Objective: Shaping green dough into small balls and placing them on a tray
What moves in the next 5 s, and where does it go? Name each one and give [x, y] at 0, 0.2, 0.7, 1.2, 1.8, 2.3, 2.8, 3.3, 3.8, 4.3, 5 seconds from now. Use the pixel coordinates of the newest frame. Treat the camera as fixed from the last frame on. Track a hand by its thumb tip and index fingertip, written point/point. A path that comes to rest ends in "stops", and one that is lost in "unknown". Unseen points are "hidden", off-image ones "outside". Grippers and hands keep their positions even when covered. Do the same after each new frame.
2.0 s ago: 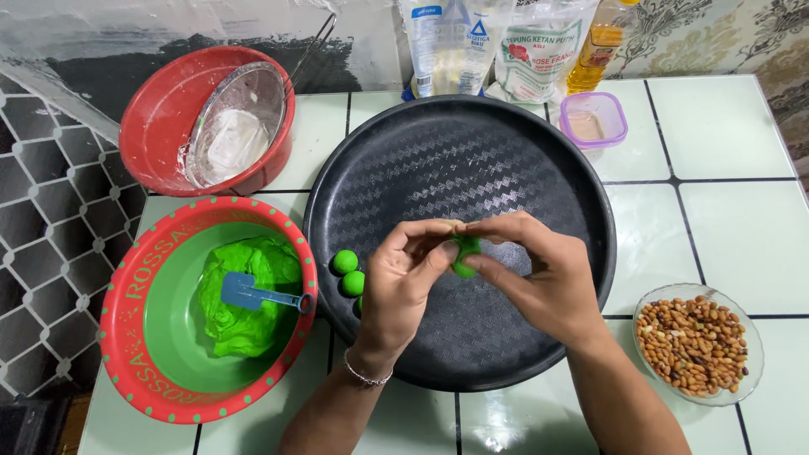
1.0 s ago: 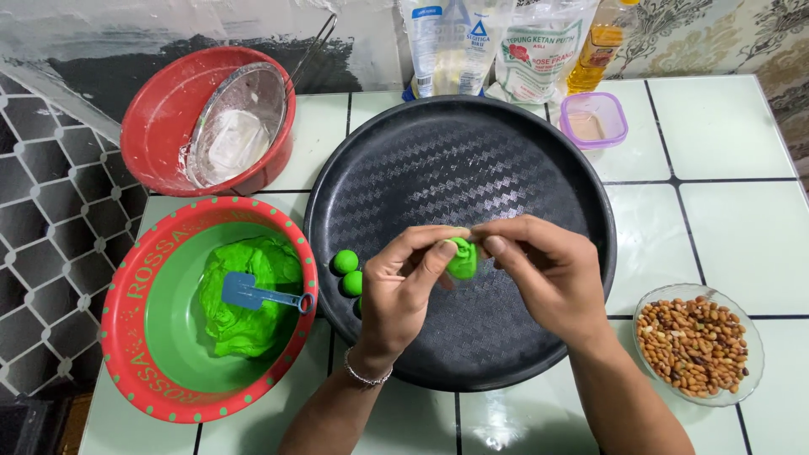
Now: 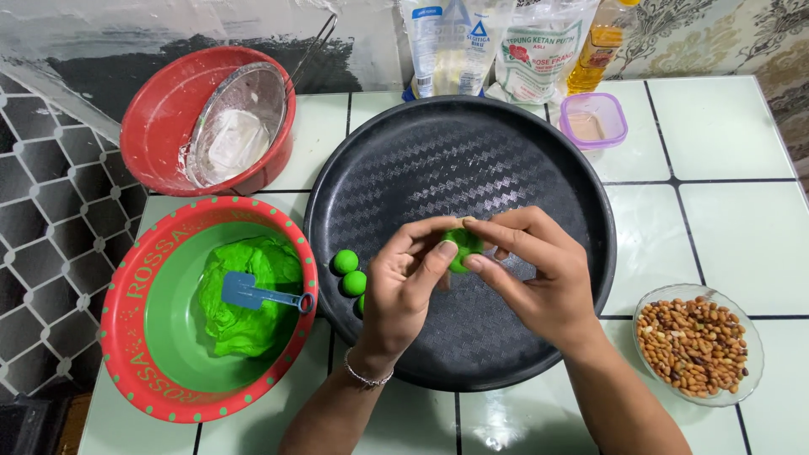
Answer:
left hand: [447, 247]/[451, 225] [469, 260]/[474, 223] [457, 251]/[476, 223] [453, 250]/[463, 231] [441, 239]/[452, 217] [454, 256]/[467, 222] [447, 242]/[459, 229] [453, 245]/[449, 234] [454, 247]/[450, 237] [452, 239]/[457, 232] [444, 236]/[453, 234]
right hand: [469, 256]/[469, 227] [480, 243]/[479, 233] [492, 238]/[483, 228] [486, 240]/[480, 222] [472, 249]/[474, 235] [482, 239]/[486, 225] [480, 245]/[480, 229] [470, 249]/[468, 228] [483, 239]/[473, 231] [476, 243]/[473, 222] [462, 257]/[458, 237]

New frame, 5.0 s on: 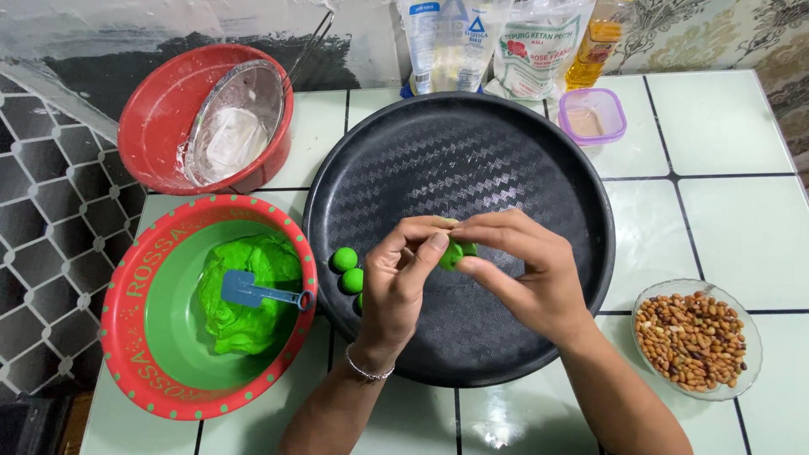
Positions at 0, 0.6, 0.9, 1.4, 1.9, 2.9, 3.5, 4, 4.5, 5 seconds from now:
left hand: [441, 234]/[450, 232] [449, 244]/[466, 224] [453, 241]/[475, 218] [439, 239]/[452, 205] [451, 250]/[475, 217] [447, 243]/[450, 228] [458, 246]/[462, 218] [457, 247]/[460, 225] [462, 248]/[461, 230] [443, 238]/[445, 199]
right hand: [459, 255]/[454, 235] [479, 244]/[475, 240] [472, 247]/[482, 216] [472, 246]/[482, 231] [474, 240]/[487, 221] [461, 255]/[464, 230] [481, 240]/[470, 232] [476, 241]/[474, 229] [473, 242]/[470, 232] [478, 236]/[472, 225]

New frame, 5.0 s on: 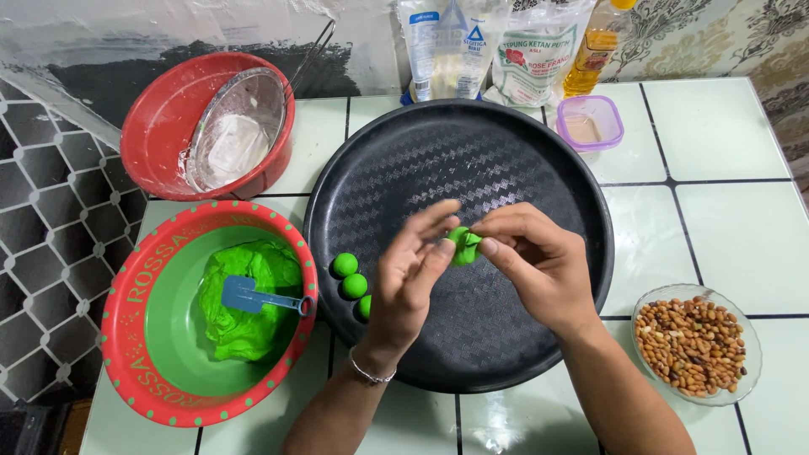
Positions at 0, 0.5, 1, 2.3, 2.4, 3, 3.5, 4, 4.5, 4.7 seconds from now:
left hand: [445, 242]/[446, 204] [453, 249]/[454, 224] [457, 252]/[461, 223] [462, 251]/[458, 232] [459, 249]/[454, 230] [458, 253]/[468, 226] [446, 249]/[459, 211] [461, 249]/[452, 223] [460, 257]/[483, 224] [460, 249]/[470, 223]
right hand: [479, 240]/[473, 229] [472, 253]/[469, 231] [484, 237]/[483, 220] [482, 239]/[477, 222] [470, 247]/[472, 224] [476, 241]/[488, 210] [480, 242]/[483, 219] [485, 243]/[483, 207] [482, 245]/[489, 205] [481, 244]/[491, 216]

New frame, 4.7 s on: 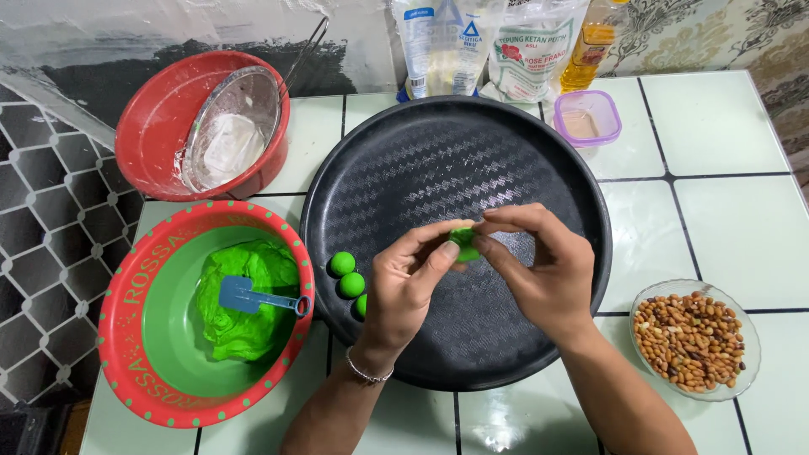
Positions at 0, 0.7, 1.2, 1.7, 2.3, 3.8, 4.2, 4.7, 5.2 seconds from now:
small piece of green dough: [465, 244] [457, 249] [460, 245] [456, 253] [457, 261] [461, 252] stops
left hand: [456, 247]/[465, 220] [445, 245]/[441, 229] [446, 238]/[463, 221] [445, 239]/[461, 226] [440, 241]/[453, 245] [437, 239]/[454, 235] [441, 242]/[445, 235] [444, 246]/[446, 237] [457, 252]/[444, 212]
right hand: [476, 242]/[486, 213] [460, 270]/[468, 216] [465, 248]/[466, 235] [471, 250]/[474, 225] [470, 254]/[483, 215] [477, 246]/[475, 230] [458, 260]/[458, 240] [477, 253]/[469, 240] [477, 253]/[478, 229]

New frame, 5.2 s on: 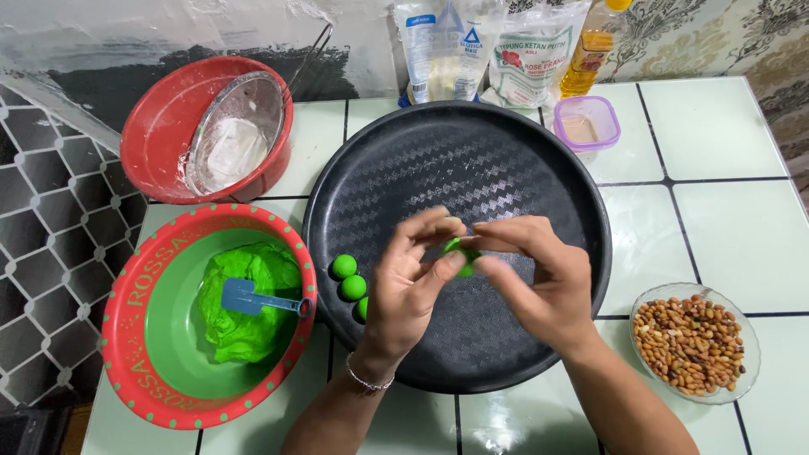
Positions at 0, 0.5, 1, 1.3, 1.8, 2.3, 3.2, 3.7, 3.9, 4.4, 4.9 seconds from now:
left hand: [458, 255]/[445, 216] [447, 248]/[463, 228] [449, 251]/[442, 225] [452, 252]/[466, 234] [458, 256]/[469, 234] [459, 257]/[463, 239] [457, 259]/[449, 235] [460, 255]/[476, 233] [457, 262]/[477, 238] [455, 260]/[447, 221] [458, 261]/[458, 230]
right hand: [478, 256]/[479, 232] [475, 266]/[477, 236] [482, 252]/[509, 199] [479, 246]/[512, 193] [479, 253]/[509, 202] [485, 250]/[507, 201] [472, 262]/[491, 223] [479, 262]/[496, 234] [484, 256]/[507, 215] [476, 250]/[497, 218] [479, 252]/[499, 221]

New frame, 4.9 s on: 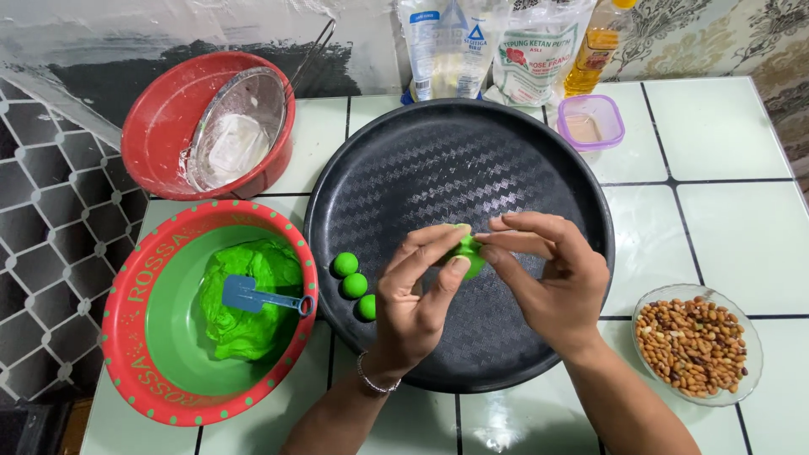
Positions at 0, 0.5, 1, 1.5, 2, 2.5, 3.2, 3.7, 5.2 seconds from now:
small piece of green dough: [466, 257] [452, 252] [462, 241] [467, 250] [469, 258] [469, 244] [465, 252] [466, 257] [466, 263]
left hand: [461, 261]/[462, 229] [439, 242]/[415, 191] [448, 250]/[434, 202] [457, 257]/[419, 195] [461, 258]/[419, 199] [457, 268]/[424, 197] [459, 251]/[462, 228] [459, 253]/[456, 247] [456, 251]/[462, 241]
right hand: [482, 252]/[503, 221] [467, 262]/[485, 220] [472, 257]/[497, 214] [480, 246]/[502, 214] [480, 246]/[509, 210] [478, 244]/[494, 215] [473, 256]/[487, 226] [471, 261]/[488, 227] [468, 269]/[494, 226]

